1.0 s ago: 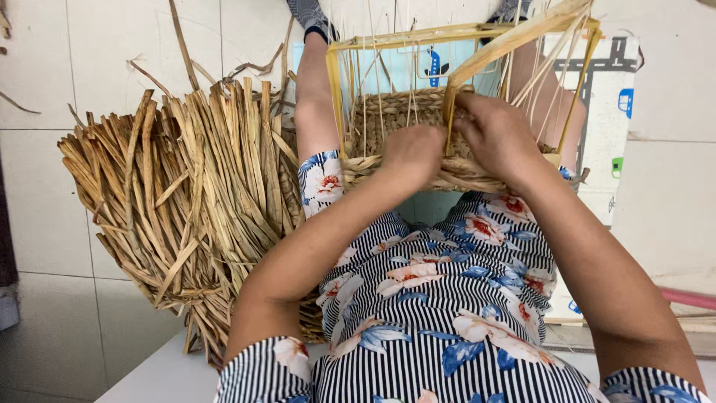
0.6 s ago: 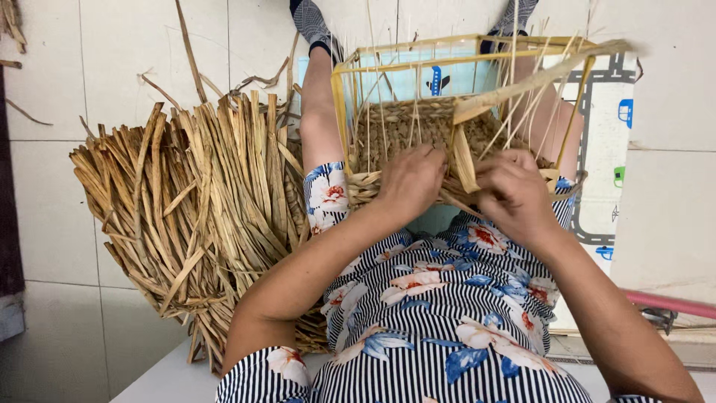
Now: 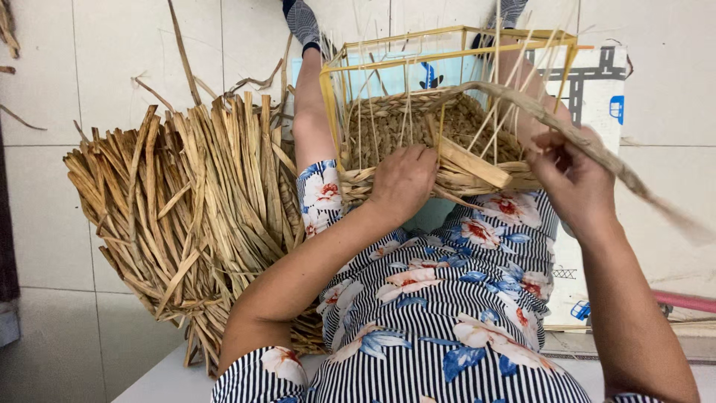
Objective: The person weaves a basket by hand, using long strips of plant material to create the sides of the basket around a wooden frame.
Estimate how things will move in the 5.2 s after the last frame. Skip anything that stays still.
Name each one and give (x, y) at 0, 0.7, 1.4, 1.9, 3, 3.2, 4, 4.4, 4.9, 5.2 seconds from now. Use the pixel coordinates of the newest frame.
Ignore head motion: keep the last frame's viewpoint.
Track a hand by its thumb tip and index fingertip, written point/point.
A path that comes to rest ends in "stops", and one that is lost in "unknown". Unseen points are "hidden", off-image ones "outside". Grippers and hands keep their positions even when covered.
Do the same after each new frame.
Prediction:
woven basket with yellow frame: (439, 121) (438, 120) (441, 118) (432, 117) (435, 119) (435, 117) (429, 117) (429, 117) (421, 115) (420, 113)
long dried plant strip: (554, 121) (444, 120) (607, 169) (553, 165) (576, 146) (529, 125) (532, 125) (531, 189) (573, 177) (528, 130)
short dried plant strip: (474, 163) (478, 174) (500, 184) hidden hidden (550, 155) (460, 187) hidden hidden hidden
left hand: (429, 165)/(427, 164) (424, 165)/(443, 134) (448, 153)/(450, 153) (432, 175)/(441, 165) (445, 172)/(444, 170) (446, 167)/(445, 164) (445, 164)/(454, 156) (439, 162)/(435, 157) (454, 176)/(459, 164) (456, 165)/(454, 162)
right hand: (527, 153)/(534, 148) (527, 162)/(537, 159) (664, 162)/(645, 163) (491, 196)/(500, 180) (489, 150)/(490, 147) (474, 183)/(471, 175) (476, 171)/(467, 160) (457, 170)/(468, 163) (489, 172)/(498, 177) (473, 163)/(471, 154)

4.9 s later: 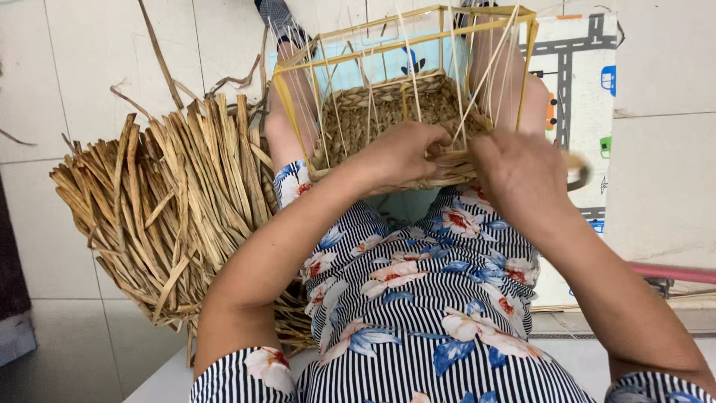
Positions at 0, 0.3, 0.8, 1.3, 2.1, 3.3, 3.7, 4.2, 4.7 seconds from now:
woven basket with yellow frame: (405, 105) (403, 103) (403, 104) (400, 108) (399, 103) (392, 108) stops
long dried plant strip: (565, 162) (517, 115) (514, 137) (483, 182) (589, 214) (555, 97) (495, 152) (538, 96) (548, 122)
short dried plant strip: hidden hidden hidden (466, 158) (502, 152) (475, 167) (479, 169) (480, 173) (482, 176)
left hand: (443, 167)/(447, 154) (445, 156)/(442, 152) (443, 151)/(439, 149) (444, 146)/(432, 143) (442, 153)/(444, 152) (448, 152)/(444, 156) (452, 141)/(456, 119) (471, 141)/(469, 140) (473, 143)/(469, 137)
right hand: (478, 161)/(488, 166) (461, 153)/(458, 143) (488, 154)/(463, 161) (485, 169)/(492, 164) (464, 199)/(456, 191) (491, 149)/(489, 126) (502, 162)/(509, 154) (487, 153)/(492, 147) (546, 129)/(515, 141)

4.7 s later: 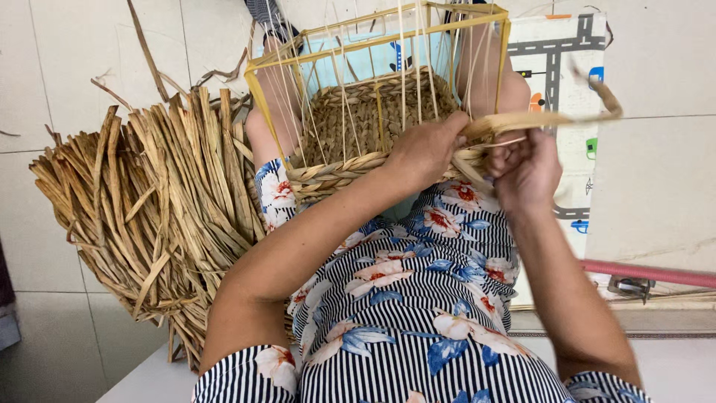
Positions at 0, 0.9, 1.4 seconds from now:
long dried plant strip: (537, 119) (491, 141) (486, 153)
short dried plant strip: (472, 174) (488, 187) hidden
left hand: (463, 141)/(459, 134) (473, 138)/(464, 140) (467, 133)/(465, 117)
right hand: (535, 125)/(505, 138) (500, 143)/(508, 142) (491, 183)/(493, 176)

